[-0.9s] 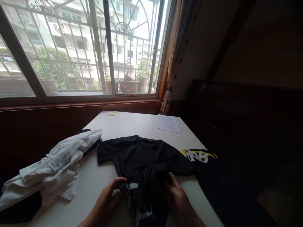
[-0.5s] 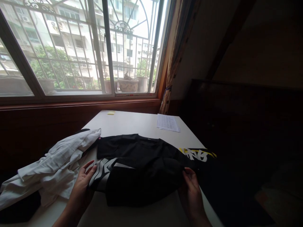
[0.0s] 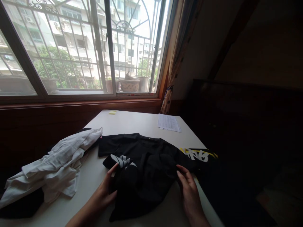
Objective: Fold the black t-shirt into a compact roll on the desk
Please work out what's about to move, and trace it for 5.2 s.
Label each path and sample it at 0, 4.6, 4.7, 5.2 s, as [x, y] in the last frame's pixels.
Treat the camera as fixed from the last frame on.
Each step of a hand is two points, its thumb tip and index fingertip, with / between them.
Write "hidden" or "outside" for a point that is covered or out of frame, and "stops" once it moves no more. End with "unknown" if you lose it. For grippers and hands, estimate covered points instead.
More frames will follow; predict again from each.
black Nike t-shirt: [143, 172] [146, 190] stops
left hand: [119, 186]/[116, 164] [105, 161]/[109, 156] [108, 153]/[110, 146] [102, 148]/[103, 146]
right hand: [178, 172]/[178, 165] [198, 172]/[199, 164] [195, 171]/[197, 166] [204, 162]/[205, 159]

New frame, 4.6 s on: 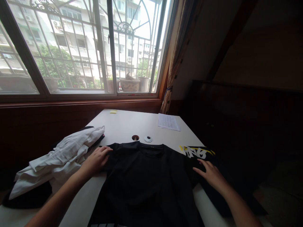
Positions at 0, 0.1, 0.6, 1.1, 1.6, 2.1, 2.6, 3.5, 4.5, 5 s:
black Nike t-shirt: [148, 184] [148, 184] [148, 182] [143, 185] [142, 185] [138, 180] [141, 180] [141, 178] [141, 175] [143, 177]
left hand: [109, 156]/[113, 152] [111, 150]/[113, 143] [105, 145]/[106, 143] [102, 146]/[105, 146] [124, 145]/[123, 143] [121, 140]/[121, 138] [136, 147]/[134, 140] [134, 144]/[131, 137] [134, 140]/[131, 134] [129, 142]/[126, 136]
right hand: [196, 167]/[198, 161] [194, 167]/[196, 163] [203, 157]/[204, 155] [193, 155]/[192, 155] [164, 151]/[166, 150] [163, 144]/[163, 143] [153, 148]/[153, 143] [154, 146]/[157, 140] [153, 142]/[157, 136] [160, 145]/[162, 139]

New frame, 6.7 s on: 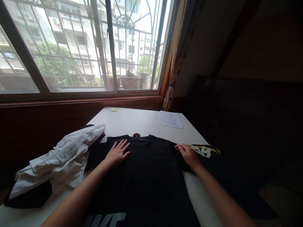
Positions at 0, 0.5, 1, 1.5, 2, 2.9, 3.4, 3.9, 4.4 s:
black Nike t-shirt: [142, 179] [140, 179] [142, 180] [141, 180] [140, 179] [146, 171] [143, 172] [143, 170] [142, 167]
left hand: [130, 153]/[130, 143] [129, 152]/[130, 143] [129, 152]/[130, 143] [123, 154]/[127, 148] [112, 143]/[112, 136] [128, 163]/[131, 152] [123, 160]/[127, 150] unknown
right hand: [178, 146]/[174, 148] [183, 194]/[186, 198] [197, 196]/[202, 203] [192, 164]/[192, 161] [179, 150]/[181, 146] [177, 169]/[174, 158] [193, 207]/[189, 193] [189, 185]/[188, 188] [165, 173]/[164, 160]

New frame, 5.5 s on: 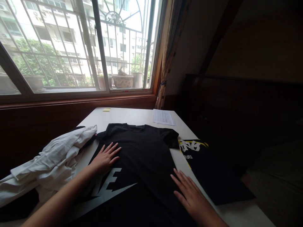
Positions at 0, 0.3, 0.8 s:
black Nike t-shirt: [136, 167] [137, 167] [137, 160]
left hand: [118, 158]/[122, 149] [124, 167]/[128, 156] [124, 154]/[128, 145]
right hand: [175, 193]/[171, 176] [175, 177]/[171, 165] [161, 154]/[159, 148]

